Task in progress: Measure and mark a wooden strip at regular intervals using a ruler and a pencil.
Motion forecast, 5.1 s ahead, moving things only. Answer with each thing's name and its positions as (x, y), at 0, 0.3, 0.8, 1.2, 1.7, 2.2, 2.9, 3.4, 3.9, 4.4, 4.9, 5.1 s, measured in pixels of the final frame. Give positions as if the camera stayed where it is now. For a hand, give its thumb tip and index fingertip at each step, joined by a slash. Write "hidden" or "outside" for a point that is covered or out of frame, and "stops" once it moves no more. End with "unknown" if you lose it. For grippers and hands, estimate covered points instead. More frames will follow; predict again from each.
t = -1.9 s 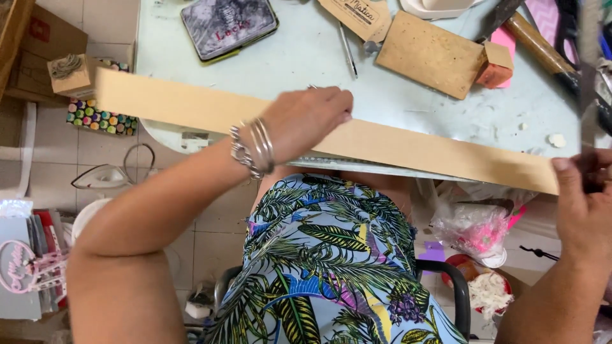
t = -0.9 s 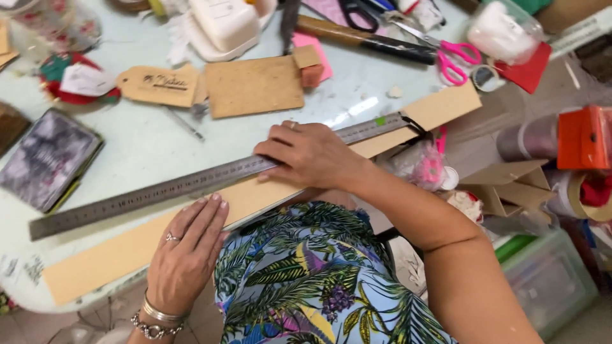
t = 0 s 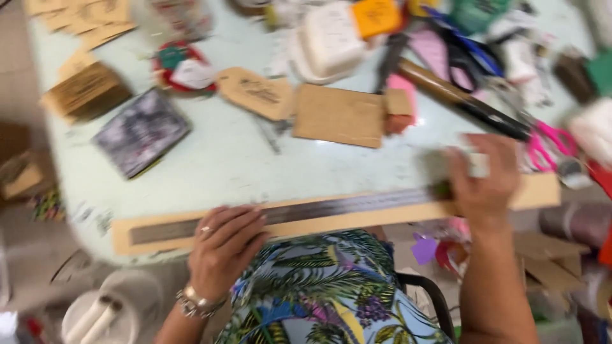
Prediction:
long pale wooden strip: (339, 220) (352, 228) stops
steel ruler: (316, 210) (309, 213) (314, 203) (303, 204) (294, 204) (249, 234) (280, 220) (272, 218) (280, 216) (269, 219) (262, 222) (271, 220)
black pencil with decorative topper: hidden hidden hidden hidden hidden hidden (376, 179) (359, 189) (370, 185) (352, 188) (351, 192) (361, 187)
rectangular brown board: (338, 116) (338, 116) (338, 116) (338, 116) (347, 121) (342, 132) (333, 148) stops
left hand: (270, 234)/(266, 220) (271, 233)/(263, 219) (267, 232)/(261, 216) (263, 228)/(258, 215) (261, 227)/(256, 212) (219, 257)/(219, 248) (191, 265)/(167, 241) (190, 265)/(160, 235) (192, 263)/(160, 234) (190, 266)/(168, 235) (188, 265)/(172, 235) (203, 263)/(173, 237)
right hand: (454, 149)/(467, 140) (436, 162)/(465, 143) (428, 145)/(445, 134) (375, 158)/(400, 126) (347, 152)/(361, 107) (283, 154)/(288, 129) (362, 219)/(370, 193) (353, 216)/(354, 195) (364, 211)/(367, 194) (346, 219)/(348, 194) (345, 225)/(348, 200) (358, 220)/(360, 198)

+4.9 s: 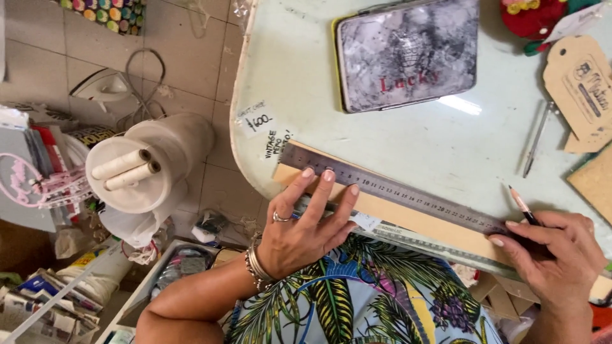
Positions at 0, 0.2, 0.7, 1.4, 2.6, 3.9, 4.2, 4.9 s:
steel ruler: (430, 205) (429, 201) (439, 204) (425, 204) (400, 193) (434, 200) stops
black pencil with decorative topper: (528, 214) (530, 209) (534, 209) (465, 197) (434, 196) (425, 195) (421, 195) (419, 194)
right hand: (494, 238)/(518, 220) (501, 235)/(519, 217) (503, 232)/(520, 216) (447, 211)/(453, 197) (404, 207)/(416, 199) (404, 192)/(413, 188) stops

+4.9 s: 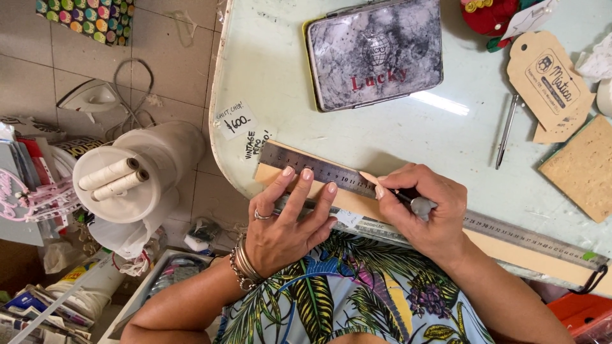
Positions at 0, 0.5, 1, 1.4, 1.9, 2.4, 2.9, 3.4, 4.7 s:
steel ruler: (406, 196) (438, 208) (434, 207) (433, 207) (433, 207) (433, 208) (435, 208) (438, 209) (444, 213)
black pencil with decorative topper: (394, 191) (520, 216) (486, 221) (480, 223) (476, 221) (475, 222) (485, 223) (577, 236) (586, 250)
right hand: (380, 188)/(384, 184) (500, 209)/(507, 205) (471, 218)/(476, 213) (461, 219)/(469, 214) (459, 215)/(467, 212) (458, 215)/(466, 212) (469, 220)/(474, 211) (560, 231)/(570, 229) (566, 242)/(569, 238)

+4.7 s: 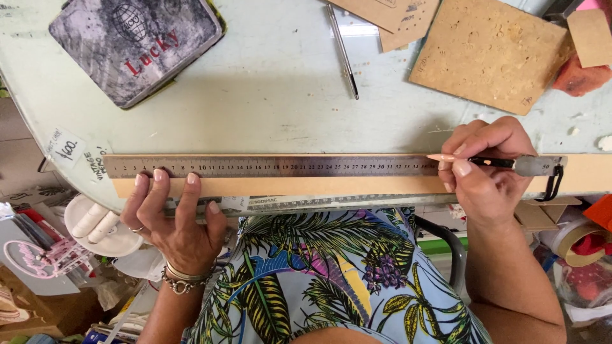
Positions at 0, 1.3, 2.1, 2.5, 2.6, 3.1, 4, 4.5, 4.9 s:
black pencil with decorative topper: (483, 161) (471, 161) (463, 160) (450, 151) (447, 151) (453, 150) (454, 154) (460, 154) (504, 154)
left hand: (209, 204)/(194, 179) (209, 197)/(198, 178) (322, 205)/(324, 178) (333, 213)/(331, 179) stops
right hand: (457, 159)/(466, 153) (443, 157)/(453, 156) (437, 155)/(449, 153) (426, 146)/(436, 142) (426, 146)/(434, 141) (431, 145)/(439, 139) (436, 146)/(443, 145) (446, 147)/(450, 147) (482, 148)/(492, 139)

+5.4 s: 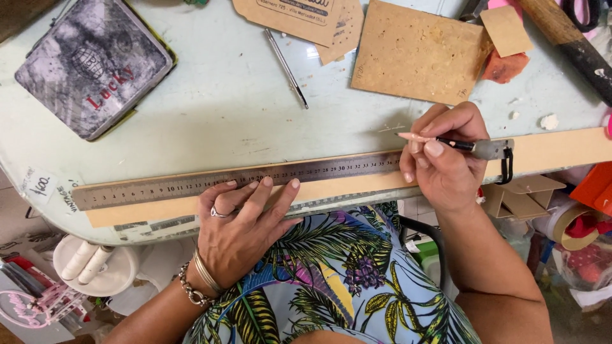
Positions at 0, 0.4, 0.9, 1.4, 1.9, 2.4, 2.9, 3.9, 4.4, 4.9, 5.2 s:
steel ruler: (301, 172) (300, 172) (299, 172) (300, 172) (300, 173) (302, 172) (291, 182) (291, 171) (294, 187) (300, 198) (259, 221)
black pencil with decorative topper: (447, 143) (449, 153) (409, 157) (410, 157) (405, 158) (418, 165) (418, 182) hidden hidden (461, 171) (453, 178)
left hand: (301, 217)/(295, 186) (300, 216)/(296, 186) (301, 216)/(297, 187) (301, 215)/(296, 187) (300, 216)/(296, 188) (275, 202)/(286, 181) (254, 198)/(261, 193) (174, 230)/(150, 242) (155, 291)/(122, 291) (172, 279)/(152, 274) (163, 276)/(155, 277)
right hand: (431, 142)/(433, 136) (423, 153)/(427, 149) (392, 158)/(397, 151) (390, 159)/(393, 152) (387, 162)/(391, 154) (390, 176)/(390, 168) (400, 185)/(396, 185) (439, 169)/(435, 149) (449, 178)/(442, 141) (432, 178)/(434, 167) (391, 201)/(398, 204)

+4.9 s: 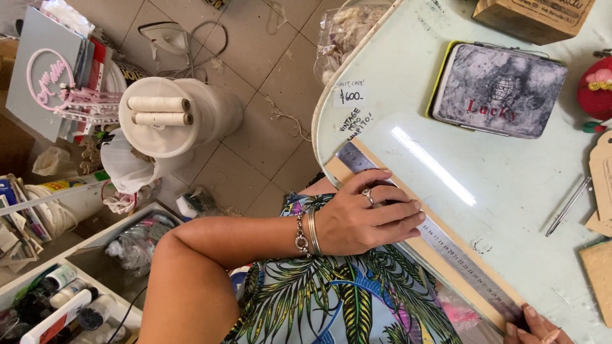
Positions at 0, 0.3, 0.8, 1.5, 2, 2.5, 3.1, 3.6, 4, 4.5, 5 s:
steel ruler: (445, 247) (451, 240) (496, 249) (506, 253) (485, 247) (483, 248) (480, 247) (480, 247) (479, 247) (478, 247) (515, 253)
black pencil with decorative topper: (550, 337) (569, 340) outside outside outside (591, 319) (588, 317) (588, 317) (589, 317) (588, 317) outside
left hand: (421, 229)/(421, 213) (436, 223)/(436, 220) (427, 207)/(431, 197) (436, 203)/(438, 201) (436, 202)/(438, 200) (433, 202)/(436, 199) stops
right hand: (514, 320)/(526, 315) (529, 315)/(541, 324) (570, 316)/(605, 331) (569, 310)/(606, 322) outside (569, 304)/(580, 305) (569, 303)/(578, 302) (569, 303)/(578, 302) (571, 303)/(579, 302) (567, 301)/(577, 303) outside

